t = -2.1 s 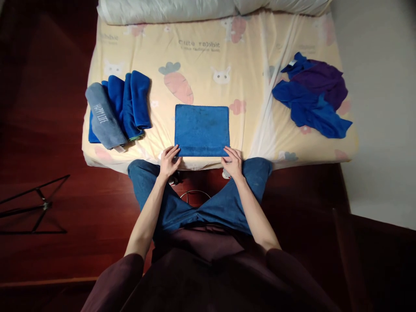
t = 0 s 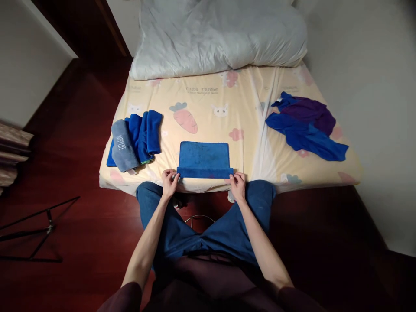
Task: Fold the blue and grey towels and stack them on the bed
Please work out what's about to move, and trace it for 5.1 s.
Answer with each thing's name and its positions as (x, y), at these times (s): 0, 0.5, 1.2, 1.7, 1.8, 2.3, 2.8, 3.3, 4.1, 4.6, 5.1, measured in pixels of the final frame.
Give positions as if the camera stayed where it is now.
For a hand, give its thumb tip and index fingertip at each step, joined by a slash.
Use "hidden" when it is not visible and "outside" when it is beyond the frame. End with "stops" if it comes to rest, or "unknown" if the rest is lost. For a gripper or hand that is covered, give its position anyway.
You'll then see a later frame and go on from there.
left hand: (178, 174)/(177, 174) (179, 172)/(177, 173) (179, 172)/(177, 173) (192, 184)/(194, 173) (192, 182)/(194, 171) (189, 178)/(193, 168) (183, 176)/(191, 169) (180, 176)/(183, 172) (181, 173)/(177, 171) (193, 179)/(198, 167) (184, 177)/(191, 165)
right hand: (231, 176)/(231, 178) (232, 174)/(231, 176) (232, 173)/(232, 174) (216, 184)/(213, 173) (216, 183)/(213, 172) (217, 179)/(214, 169) (228, 177)/(220, 168) (232, 177)/(229, 171) (232, 169)/(232, 169) (217, 178)/(210, 168) (226, 174)/(220, 164)

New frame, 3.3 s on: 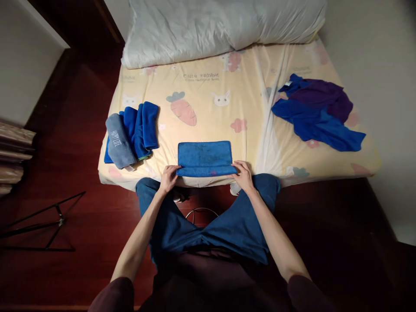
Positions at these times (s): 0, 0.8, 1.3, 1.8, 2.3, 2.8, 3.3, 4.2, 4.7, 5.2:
left hand: (179, 172)/(182, 167) (179, 169)/(176, 166) (193, 175)/(197, 163) (183, 173)/(190, 160) (182, 171)/(189, 160) (179, 179)/(186, 169) (181, 168)/(179, 162) (202, 176)/(203, 163) (185, 178)/(182, 168) (188, 165)/(188, 169)
right hand: (233, 172)/(231, 166) (234, 163)/(234, 163) (217, 173)/(210, 163) (227, 169)/(220, 159) (228, 169)/(220, 159) (232, 172)/(227, 163) (232, 162)/(232, 160) (207, 171)/(203, 161) (226, 163)/(221, 156) (228, 161)/(222, 156)

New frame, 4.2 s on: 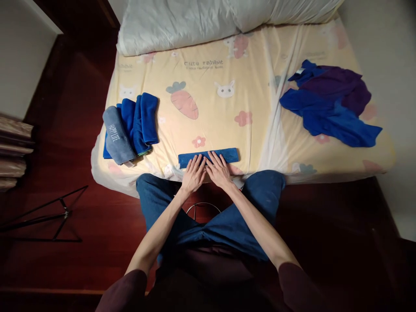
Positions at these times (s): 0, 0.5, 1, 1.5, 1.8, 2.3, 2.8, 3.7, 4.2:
small teal-blue towel: (209, 157) (207, 158) (207, 158) (196, 153) (168, 125) (142, 130) (149, 133) (143, 123) (160, 123)
left hand: (203, 172)/(205, 159) (185, 174)/(183, 164) (189, 161)/(188, 165) (177, 148)/(173, 155) (152, 118)/(148, 116) (124, 125)/(125, 120) (125, 125)/(125, 122) (91, 144)/(70, 130) (162, 132)/(161, 127)
right hand: (208, 167)/(204, 157) (229, 159)/(223, 151) (230, 157)/(224, 151) (222, 160)/(220, 156) (191, 153)/(190, 144) (164, 153)/(162, 144) (166, 155)/(165, 149) (188, 154)/(203, 126) (186, 128)/(190, 123)

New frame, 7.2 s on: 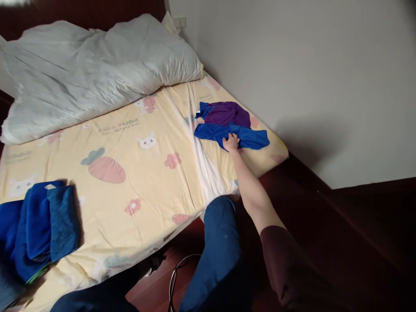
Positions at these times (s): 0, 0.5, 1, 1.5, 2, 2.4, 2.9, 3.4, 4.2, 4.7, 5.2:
long royal-blue towel: (231, 136) (213, 169) (164, 243) (163, 243) (160, 234) (154, 256) outside outside (90, 291) (159, 193) (141, 218)
right hand: (224, 139)/(226, 133) (183, 204)/(181, 205) (145, 302)/(142, 311) (177, 241)/(178, 229) (158, 271)/(153, 274) (154, 296)/(147, 308) (197, 231)/(181, 236) (216, 211)/(211, 213) (273, 125)/(266, 121) unknown

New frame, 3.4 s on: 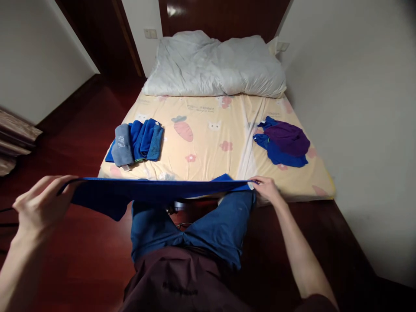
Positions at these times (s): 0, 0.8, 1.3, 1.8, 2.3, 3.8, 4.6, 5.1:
long royal-blue towel: (156, 190) (223, 144) (227, 147) (225, 147) (221, 134) (214, 159) (211, 161) (209, 161)
left hand: (76, 182)/(78, 179) (125, 105)/(127, 111) (132, 115)/(128, 115) (148, 111)/(144, 112) (152, 136)/(156, 135) (199, 165)/(200, 156) (179, 165)/(176, 156) unknown
right hand: (251, 182)/(246, 181) (333, 132)/(329, 132) unknown

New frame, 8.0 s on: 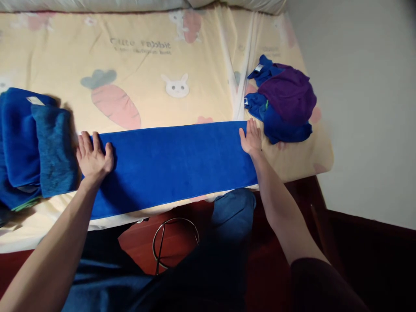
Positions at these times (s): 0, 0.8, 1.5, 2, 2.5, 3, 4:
long royal-blue towel: (179, 167) (184, 161) (184, 161) (184, 161) (184, 161) (184, 161) (188, 160)
left hand: (110, 144)/(94, 132) (112, 235)/(97, 216) (92, 275)/(78, 261) (94, 274)/(81, 259) (93, 271)/(88, 256) (164, 149)/(169, 143) (181, 123)/(180, 120)
right hand: (241, 129)/(247, 119) (264, 173)/(266, 162) (189, 230)/(191, 207) (185, 223)/(191, 199) (182, 217)/(189, 193) (188, 210)/(189, 193) (187, 210)/(188, 194)

